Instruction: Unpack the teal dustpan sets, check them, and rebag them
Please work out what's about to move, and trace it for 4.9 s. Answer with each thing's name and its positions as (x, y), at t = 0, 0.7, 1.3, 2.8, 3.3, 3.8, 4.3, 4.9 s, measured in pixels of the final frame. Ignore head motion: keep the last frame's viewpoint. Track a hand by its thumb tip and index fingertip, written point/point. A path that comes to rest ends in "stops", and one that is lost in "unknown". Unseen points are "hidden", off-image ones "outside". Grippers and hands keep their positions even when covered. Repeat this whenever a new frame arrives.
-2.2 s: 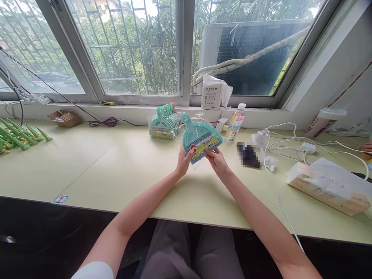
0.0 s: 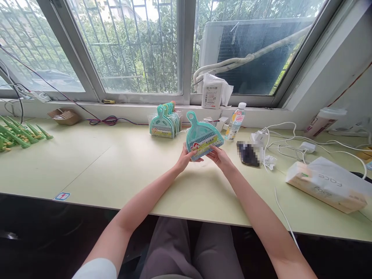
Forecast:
teal dustpan: (203, 138) (195, 141) (200, 145) (195, 142) (170, 137) (160, 128) stops
small teal hand brush: (203, 136) (194, 138) (199, 142) (195, 140) (170, 136) (160, 126) stops
yellow printed label card: (205, 145) (198, 145) (202, 149) (195, 149) (170, 145) (160, 134) stops
clear plastic bag: (203, 137) (193, 140) (198, 144) (195, 142) (170, 137) (160, 128) stops
left hand: (198, 151)/(193, 144) (188, 150)/(189, 145) (196, 157)/(196, 152) (183, 148)/(184, 144) (158, 143)/(158, 141) (150, 134)/(149, 133) (149, 132)/(148, 131) (135, 139)/(138, 135)
right hand: (210, 145)/(209, 145) (216, 146)/(214, 143) (218, 144)/(216, 145) (207, 150)/(209, 144) (181, 147)/(179, 146) (171, 135)/(171, 130) (170, 134)/(172, 132) (195, 140)/(195, 138)

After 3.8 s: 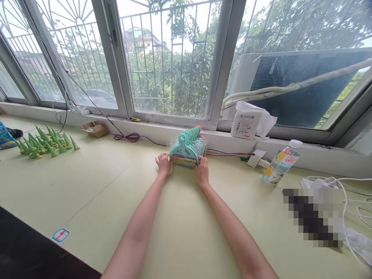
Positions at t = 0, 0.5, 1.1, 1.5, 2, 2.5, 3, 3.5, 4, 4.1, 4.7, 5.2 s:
teal dustpan: (184, 153) (183, 153) (184, 153) (184, 153) (184, 153) (184, 152) (222, 190) (230, 183) (233, 193) (231, 192) (229, 208) (248, 189)
small teal hand brush: (184, 152) (183, 152) (184, 151) (184, 151) (184, 151) (184, 151) (221, 186) (229, 180) (231, 189) (229, 188) (228, 206) (246, 187)
yellow printed label card: (184, 161) (183, 162) (182, 161) (182, 161) (182, 161) (183, 162) (225, 196) (235, 195) (241, 205) (240, 200) (243, 212) (257, 197)
clear plastic bag: (184, 153) (183, 153) (183, 152) (183, 152) (183, 152) (183, 152) (221, 191) (227, 186) (230, 195) (228, 192) (204, 211) (174, 181)
left hand: (171, 159)/(171, 157) (171, 155)/(169, 154) (155, 163)/(159, 158) (163, 169)/(166, 165) (164, 160)/(166, 158) (173, 151)/(171, 151) (209, 180)/(204, 176) (215, 187)/(211, 179) (214, 186)/(211, 184) (211, 185)/(208, 183) (208, 182)/(206, 181) (201, 183)/(210, 181)
right hand: (197, 165)/(197, 159) (195, 163)/(198, 160) (226, 176)/(226, 173) (249, 190)/(244, 184) (251, 191)/(248, 187) (250, 191)/(252, 183) (248, 193)/(241, 190) (241, 195)/(239, 196) (244, 198)/(249, 193) (243, 199)/(247, 193) (250, 213)/(245, 199) (261, 199)/(266, 194)

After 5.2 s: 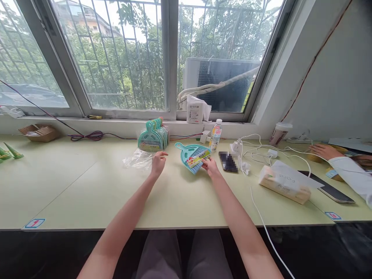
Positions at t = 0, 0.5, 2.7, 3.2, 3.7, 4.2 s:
teal dustpan: (195, 157) (194, 157) (176, 170) (174, 171) (178, 172) (194, 183)
small teal hand brush: (194, 155) (193, 155) (197, 162) (202, 172) (205, 170) (195, 179)
yellow printed label card: (199, 159) (198, 159) (211, 158) stops
left hand: (162, 158)/(168, 155) (177, 167)/(178, 164) (169, 160)/(170, 165) (162, 159)/(162, 166) (169, 163)/(168, 168) (177, 172)/(180, 160)
right hand: (200, 159)/(204, 156) (201, 160)/(204, 157) (198, 152)/(195, 157) (200, 165)/(204, 164) (202, 163)/(204, 162) (188, 170)/(190, 170)

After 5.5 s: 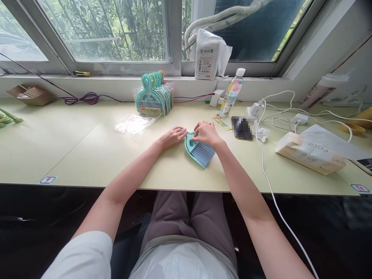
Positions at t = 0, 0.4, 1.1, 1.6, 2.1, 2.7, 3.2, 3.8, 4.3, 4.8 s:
teal dustpan: (199, 149) (199, 149) (194, 147) (189, 130) (170, 120) (180, 124) (188, 123) (187, 123) (191, 122) (193, 123)
small teal hand brush: (200, 147) (200, 148) (194, 145) (189, 128) (170, 120) (180, 123) (186, 121) (185, 120) (190, 120) (192, 121)
yellow printed label card: (222, 123) (222, 123) (222, 123) (219, 120) (204, 136) (206, 120) (196, 125) (191, 128) (195, 126) (198, 127)
clear plastic bag: (135, 124) (135, 124) (135, 124) (135, 124) (135, 124) (135, 124) (135, 124) (135, 124) (130, 127) (157, 138)
left hand: (182, 136)/(188, 135) (183, 136)/(188, 137) (181, 129)/(182, 117) (183, 129)/(181, 125) (167, 121)/(167, 116) (176, 128)/(174, 119) (184, 127)/(184, 123) (182, 132)/(181, 121) (149, 119)/(150, 118) (163, 132)/(164, 133)
right hand: (191, 138)/(196, 140) (192, 140)/(195, 141) (188, 135)/(192, 136) (216, 117)/(215, 115) (204, 130)/(207, 126) (204, 116)/(205, 110) (181, 128)/(189, 116) unknown

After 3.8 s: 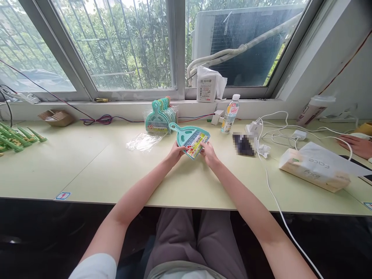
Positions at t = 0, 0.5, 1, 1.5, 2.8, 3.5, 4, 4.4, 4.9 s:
teal dustpan: (192, 140) (196, 139) (198, 140) (192, 144) (190, 142) (194, 136) (195, 132) (198, 131) (197, 128)
small teal hand brush: (191, 138) (195, 138) (196, 139) (191, 142) (188, 140) (193, 134) (194, 130) stops
yellow printed label card: (196, 146) (200, 144) (203, 144) (200, 145) (195, 145) (198, 142) (199, 138) stops
clear plastic bag: (144, 142) (140, 145) (165, 154) (164, 146) (172, 129) (183, 123) (185, 118) (190, 122) (192, 114)
left hand: (188, 149)/(187, 139) (158, 137)/(159, 136) (170, 149)/(171, 150) (166, 148)/(171, 145) (181, 140)/(180, 135) (185, 138)/(187, 135) (186, 137)/(190, 135) (197, 146)/(194, 137) (194, 145)/(189, 139)

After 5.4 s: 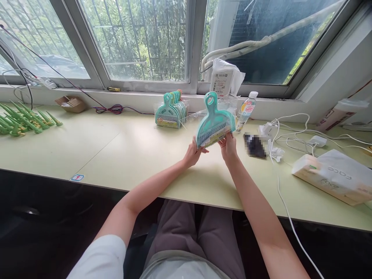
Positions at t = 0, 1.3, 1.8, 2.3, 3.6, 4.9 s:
teal dustpan: (215, 126) (209, 126) (206, 126) (209, 125) (206, 126) (209, 131)
small teal hand brush: (214, 126) (208, 125) (205, 124) (208, 123) (205, 123) (208, 130)
clear plastic bag: (210, 115) (201, 111) (199, 111) (203, 112) (203, 121) (207, 130)
left hand: (205, 146)/(202, 138) (197, 141)/(180, 128) (196, 138)/(178, 126) (193, 134)/(187, 125) (176, 123)/(194, 124) (203, 143)/(200, 136)
right hand: (226, 129)/(223, 129) (213, 136)/(218, 129) (212, 136)/(216, 130) (215, 133)/(220, 126) (211, 136)/(213, 133) (212, 140)/(215, 138)

